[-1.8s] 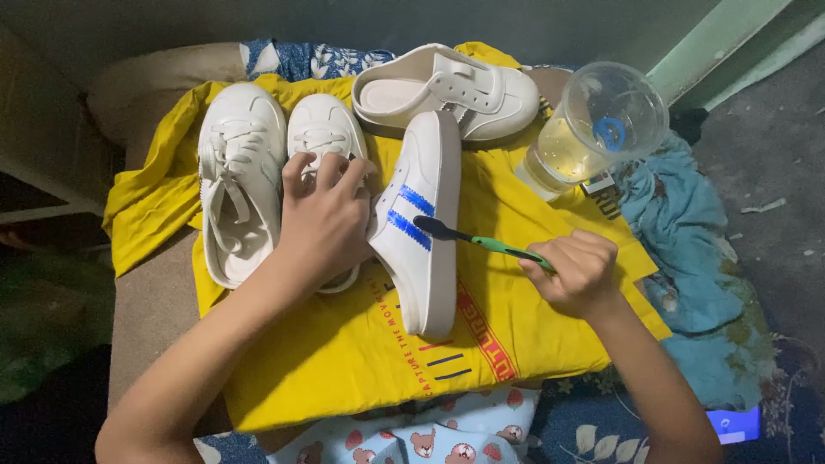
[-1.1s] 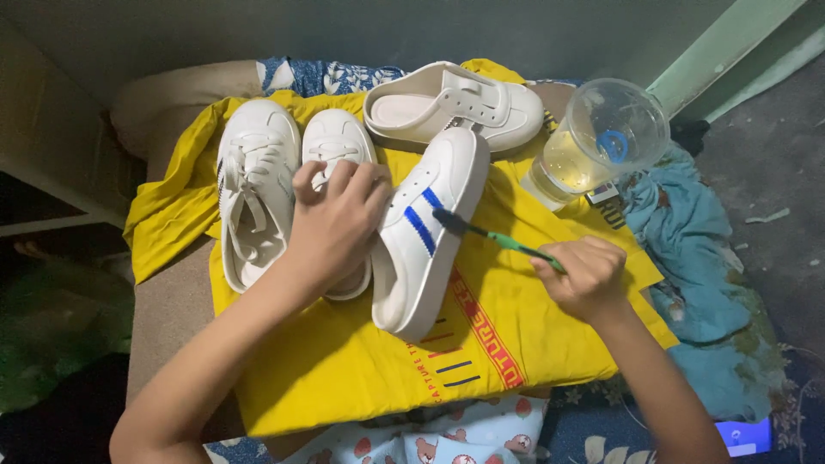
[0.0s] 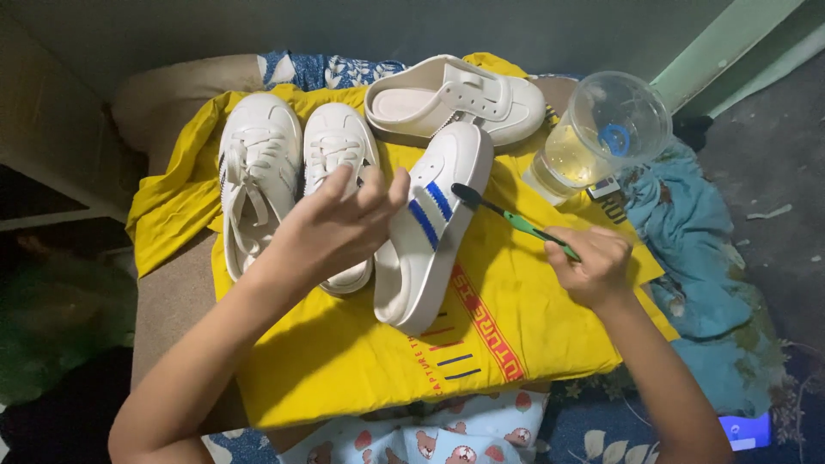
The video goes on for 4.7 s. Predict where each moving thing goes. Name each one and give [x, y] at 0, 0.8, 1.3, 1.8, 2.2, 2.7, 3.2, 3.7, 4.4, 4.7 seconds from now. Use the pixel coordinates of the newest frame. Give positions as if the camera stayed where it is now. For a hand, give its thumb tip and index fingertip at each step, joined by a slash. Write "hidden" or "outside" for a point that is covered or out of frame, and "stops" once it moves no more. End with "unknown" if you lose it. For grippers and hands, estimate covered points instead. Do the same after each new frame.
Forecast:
green and black toothbrush: [521, 223] [506, 252] [519, 221] [524, 211] [589, 165] [703, 22] [739, 103] [715, 117] [708, 111] [681, 126]
left hand: [365, 207]/[379, 200] [369, 206]/[374, 189] [373, 204]/[375, 195] [379, 218]/[375, 198] [372, 215]/[371, 201] [382, 221]/[378, 194] [381, 215]/[374, 192] [379, 212]/[374, 189] [382, 210]/[373, 189] [383, 207]/[372, 193]
right hand: [545, 241]/[549, 237] [533, 268]/[539, 261] [541, 244]/[550, 239] [551, 240]/[564, 229] [610, 219]/[606, 213] [748, 45]/[752, 56] [796, 98]/[795, 106] [765, 95]/[773, 120] [748, 60]/[751, 83] [701, 73]/[713, 100]

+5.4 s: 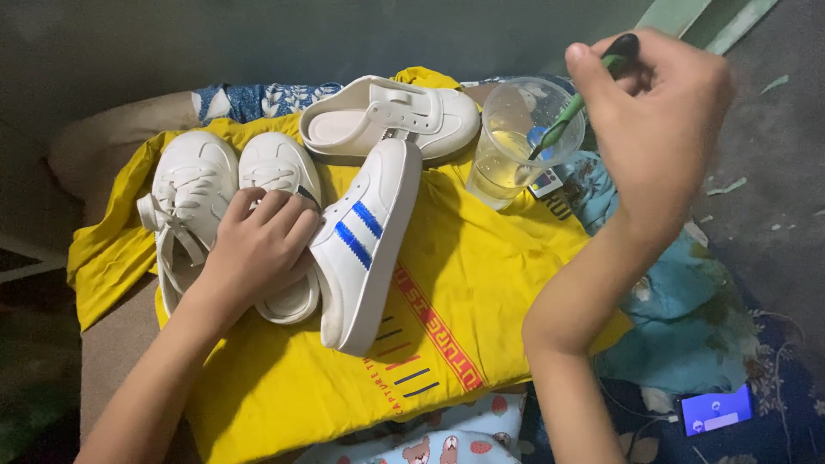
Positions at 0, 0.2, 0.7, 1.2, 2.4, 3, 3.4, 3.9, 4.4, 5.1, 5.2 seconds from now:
green and black toothbrush: [559, 126] [560, 123] [564, 119] [605, 104] [606, 111] [593, 167] [577, 165] [597, 174] stops
white shoe with blue stripes: [366, 242] [367, 242] [367, 241] [367, 243] [367, 245] [366, 244] [366, 244] [366, 245] [364, 245] [375, 261] [375, 261]
left hand: [324, 236]/[311, 219] [325, 235]/[312, 218] [323, 232]/[310, 220] [325, 236]/[312, 219] [323, 236]/[309, 223] [323, 236]/[311, 223] [327, 244]/[317, 219] [326, 242]/[314, 221] [317, 241]/[311, 217] [321, 269]/[326, 240] [289, 292]/[294, 238]
right hand: [575, 44]/[591, 74] [574, 33]/[602, 83] [591, 24]/[609, 91] [644, 16]/[634, 79] [665, 46]/[659, 83] [674, 191]/[657, 187] [598, 214]/[613, 217] [623, 215]/[624, 183] [621, 214]/[623, 185] [614, 220]/[617, 195] [616, 220]/[613, 191]

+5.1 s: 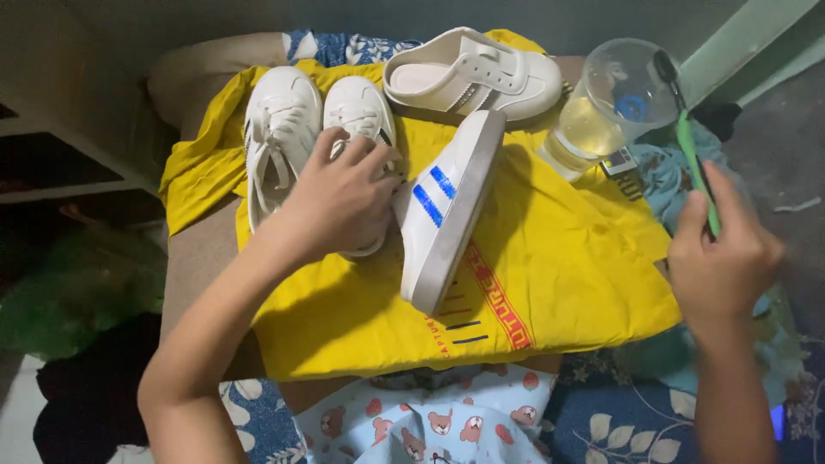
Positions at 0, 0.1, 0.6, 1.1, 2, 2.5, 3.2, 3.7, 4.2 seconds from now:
green and black toothbrush: [688, 144] [687, 141] [690, 124] [693, 132] [691, 126] [686, 128] [669, 149] [689, 156] [685, 156]
white laced shoe with silver stripes: [277, 142] [277, 142] [281, 135] [221, 117] [163, 114] [180, 145] [160, 125] [196, 122] [206, 138]
white laced shoe with black stripes: [358, 144] [358, 144] [358, 156] [312, 143] [254, 132] [264, 142] [254, 139] [283, 149] [285, 148]
left hand: [395, 204]/[401, 180] [364, 221]/[376, 171] [341, 189]/[291, 184] [249, 160]/[248, 173] [205, 156]/[196, 147] [408, 138]/[406, 131] [234, 145]/[171, 146] [239, 152]/[220, 137] [423, 113]/[410, 74]
right hand: [701, 191]/[708, 166] [702, 192]/[705, 162] [697, 173]/[704, 144] [707, 179]/[711, 152] [701, 174]/[712, 147] [700, 171]/[707, 152] [686, 197]/[692, 176] [703, 202]/[709, 182] [703, 205]/[708, 182]

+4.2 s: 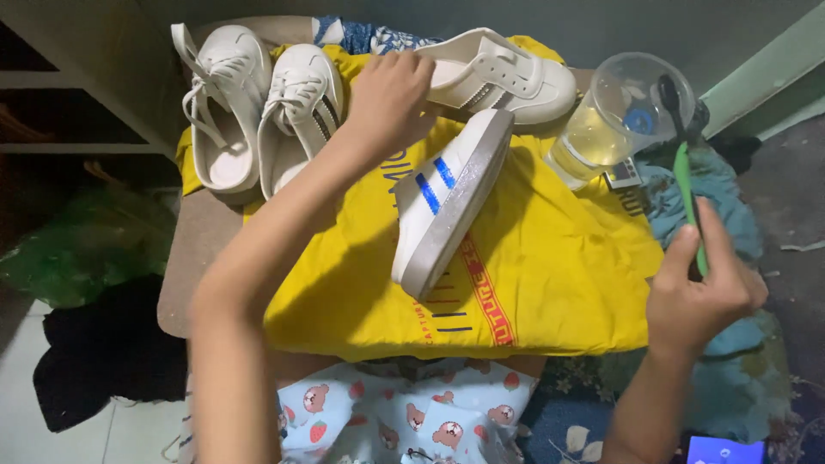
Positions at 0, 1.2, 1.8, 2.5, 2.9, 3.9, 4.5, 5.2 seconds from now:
green and black toothbrush: [683, 174] [658, 181] [679, 180] [692, 171] [678, 165] [663, 179] [650, 181] [658, 187]
white laceless shoe with grey stripes: [487, 77] [386, 88] [376, 98] stops
left hand: [436, 108]/[427, 69] [411, 126]/[408, 105] [376, 144]/[380, 146] [396, 171]/[383, 198] [406, 181]/[384, 201] [394, 176]/[379, 203] stops
right hand: [695, 223]/[703, 202] [673, 229]/[680, 208] [696, 230]/[701, 206] [719, 203]/[729, 198] [733, 185]/[733, 198] [660, 239]/[672, 214] [649, 231]/[658, 215] [667, 244]/[664, 217]

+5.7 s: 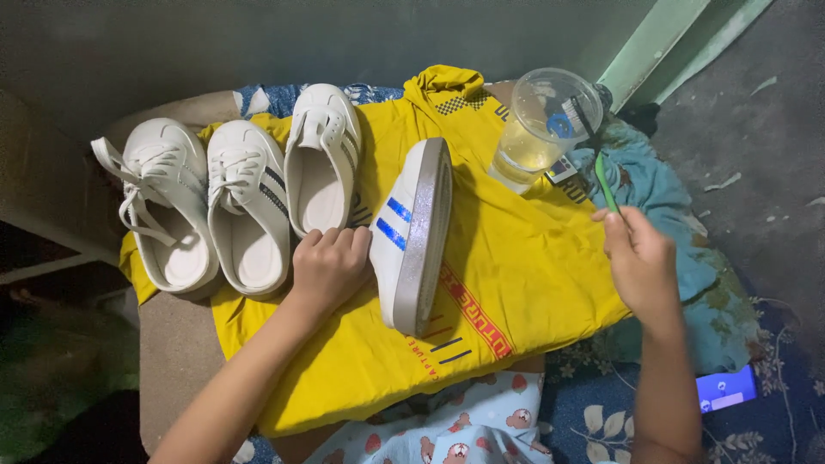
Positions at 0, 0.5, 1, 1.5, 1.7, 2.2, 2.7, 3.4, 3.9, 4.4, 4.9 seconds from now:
green and black toothbrush: [603, 180] [604, 177] [603, 177] [597, 176] [603, 174] [603, 170] [481, 233] [492, 220] [490, 229] [503, 208] [498, 209]
left hand: [359, 230]/[352, 255] [366, 228]/[352, 252] [368, 231]/[352, 252] [363, 230]/[351, 255] [365, 231]/[351, 254] [361, 229]/[346, 255] [361, 238]/[344, 242] [356, 230]/[348, 221] [348, 225]/[349, 222] [349, 227]/[365, 210] [344, 226]/[365, 204]
right hand: [612, 218]/[595, 225] [631, 213]/[609, 224] [640, 214]/[634, 255] [625, 214]/[618, 239] [629, 212]/[624, 241] [632, 203]/[621, 229] [507, 236]/[526, 235] [519, 231]/[525, 224] [520, 233]/[526, 228] [532, 218]/[539, 217] [516, 223]/[534, 219]

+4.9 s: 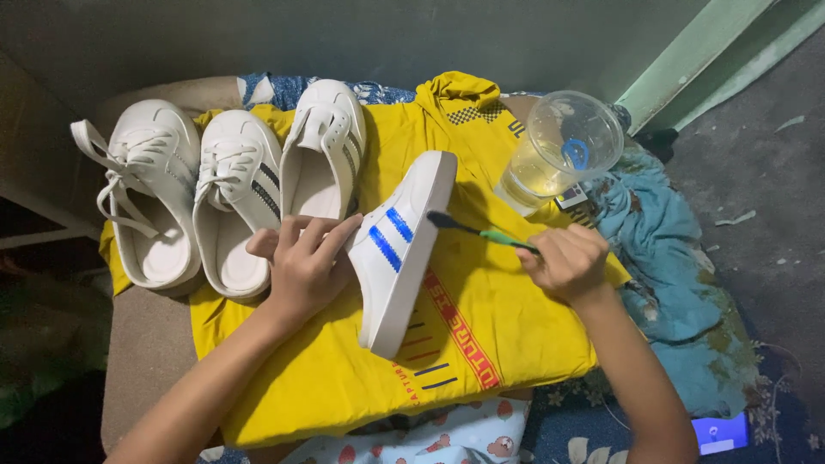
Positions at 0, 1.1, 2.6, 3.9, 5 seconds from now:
green and black toothbrush: [499, 237] [492, 252] [485, 254] [488, 248] [491, 249]

